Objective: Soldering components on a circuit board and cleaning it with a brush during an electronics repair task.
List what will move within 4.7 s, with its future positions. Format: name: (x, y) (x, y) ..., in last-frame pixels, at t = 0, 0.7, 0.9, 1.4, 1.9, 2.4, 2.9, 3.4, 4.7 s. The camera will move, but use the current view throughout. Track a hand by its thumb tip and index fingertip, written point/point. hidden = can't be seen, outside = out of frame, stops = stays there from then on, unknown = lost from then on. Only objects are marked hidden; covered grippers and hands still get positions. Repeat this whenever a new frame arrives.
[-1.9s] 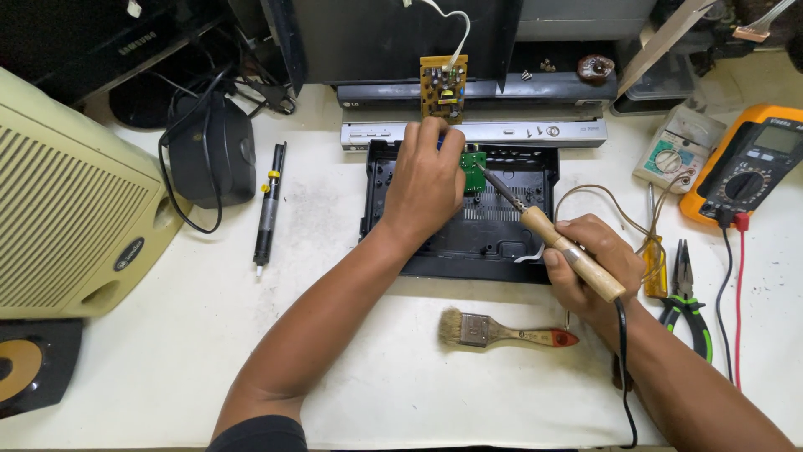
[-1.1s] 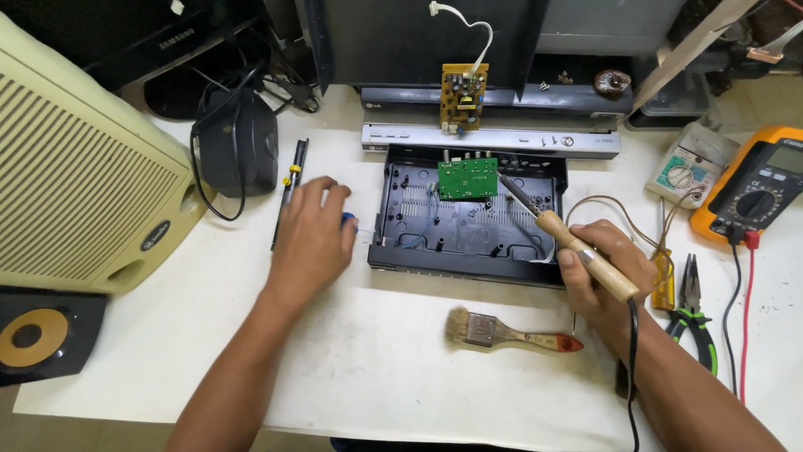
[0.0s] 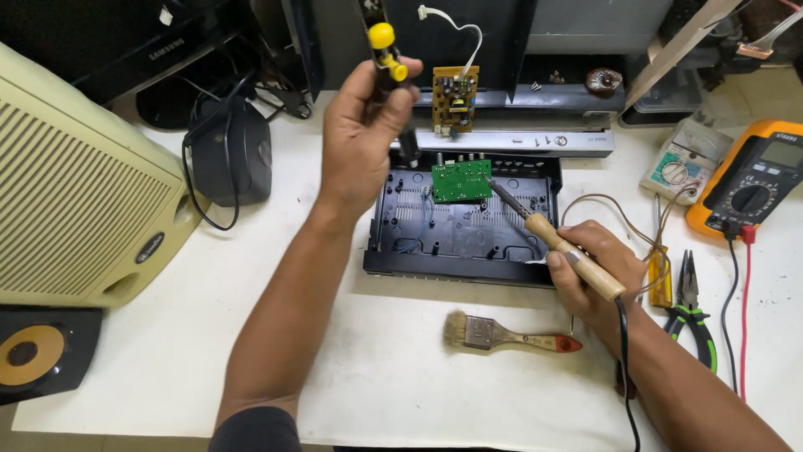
black and yellow desoldering pump: (390, 73) (432, 125) (432, 125) (435, 130) (436, 130) (451, 139) (450, 138) (457, 141) (447, 142)
left hand: (409, 92)/(415, 67) (455, 127)/(445, 109) (455, 134)/(444, 113) (448, 136)/(446, 119) (452, 136)/(440, 109) (467, 151)/(458, 123) (464, 149)/(457, 124) (471, 152)/(465, 127) (458, 155)/(457, 130)

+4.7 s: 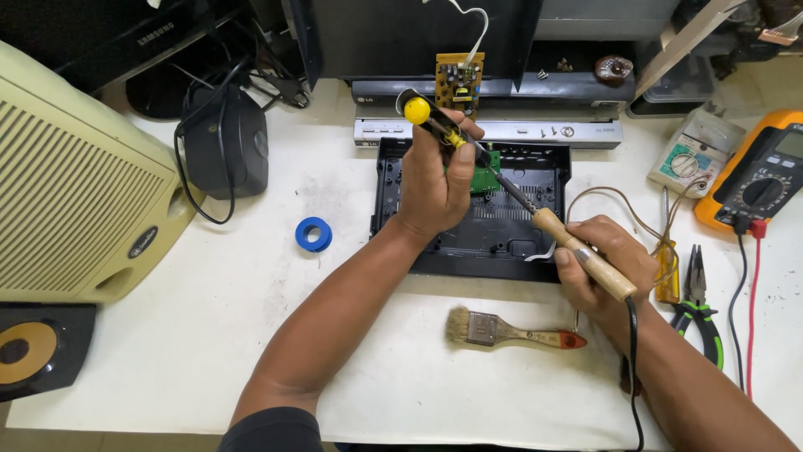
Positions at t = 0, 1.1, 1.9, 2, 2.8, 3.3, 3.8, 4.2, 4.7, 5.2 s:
black and yellow desoldering pump: (452, 134) (458, 136) (270, 65) (261, 75) (422, 140) (431, 152) (431, 155) (438, 147) (458, 139) (445, 146)
left hand: (463, 147)/(461, 121) (474, 150)/(467, 122) (301, 77)/(292, 44) (281, 84)/(279, 56) (436, 153)/(431, 124) (446, 160)/(440, 131) (447, 164)/(440, 134) (454, 159)/(448, 128) (472, 149)/(468, 124) (460, 161)/(456, 136)
right hand: (560, 248)/(569, 229) (574, 250)/(582, 230) (578, 257)/(585, 235) (573, 256)/(577, 236) (557, 240)/(564, 224) (552, 242)/(562, 225) (554, 242)/(563, 224) (564, 246)/(573, 230) (577, 249)/(583, 231) (575, 250)/(580, 232)

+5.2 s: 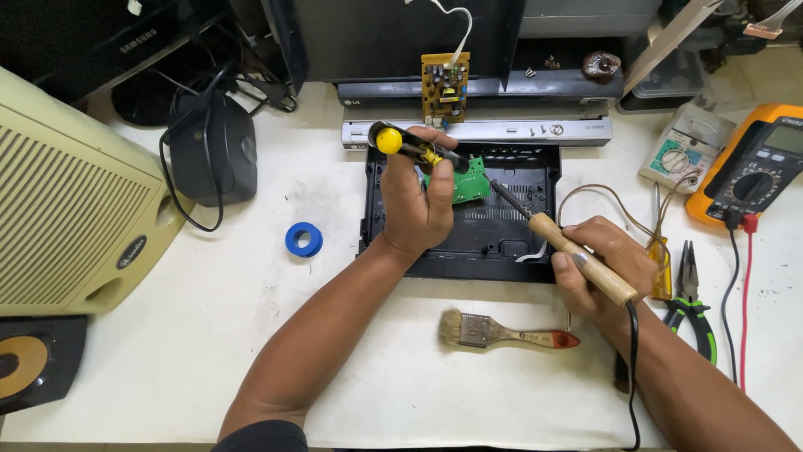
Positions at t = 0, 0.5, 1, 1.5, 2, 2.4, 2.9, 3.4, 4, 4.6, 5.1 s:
wooden-handled soldering iron: (561, 242) (564, 241) (563, 244) (567, 241) (567, 239) (565, 237) (560, 235) (558, 237) (553, 242) (523, 240) (519, 242)
black and yellow desoldering pump: (424, 152) (368, 105) (285, 169) (271, 193) stops
blue solder wire spool: (302, 239) (302, 239) (302, 239) (318, 243) (352, 175) (397, 150) (453, 141) (438, 125) (411, 151) (413, 183) (422, 193)
left hand: (443, 165)/(439, 140) (398, 118)/(385, 88) (295, 173)/(275, 172) (323, 261)/(319, 224) (363, 181)/(352, 146) (422, 165)/(396, 126) (478, 141)/(463, 125) (449, 119)/(449, 105) (424, 152)/(423, 143) (415, 191)/(431, 172) (422, 202)/(436, 163)
right hand: (563, 251)/(568, 232) (568, 251)/(573, 232) (566, 252)/(571, 232) (562, 249)/(569, 233) (569, 248)/(574, 232) (565, 245)/(571, 229) (557, 240)/(565, 224) (557, 244)/(565, 229) (549, 253)/(559, 235) (525, 255)/(530, 230) (517, 257)/(524, 232)

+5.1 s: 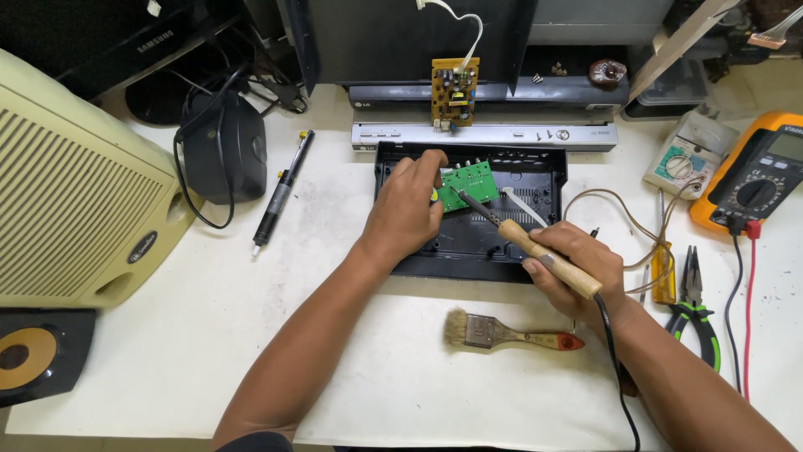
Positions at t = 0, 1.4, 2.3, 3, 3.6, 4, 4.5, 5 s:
wooden-handled soldering iron: (527, 244) (579, 214) (555, 237) (535, 235) stops
blue solder wire spool: (433, 193) (482, 236) hidden hidden hidden hidden hidden hidden
left hand: (431, 203)/(446, 165) (503, 259)/(521, 209) (426, 190)/(432, 191) (428, 199)/(433, 196) stops
right hand: (525, 259)/(532, 234) (549, 250)/(551, 258) (555, 261)/(570, 232) (532, 247)/(542, 223) stops

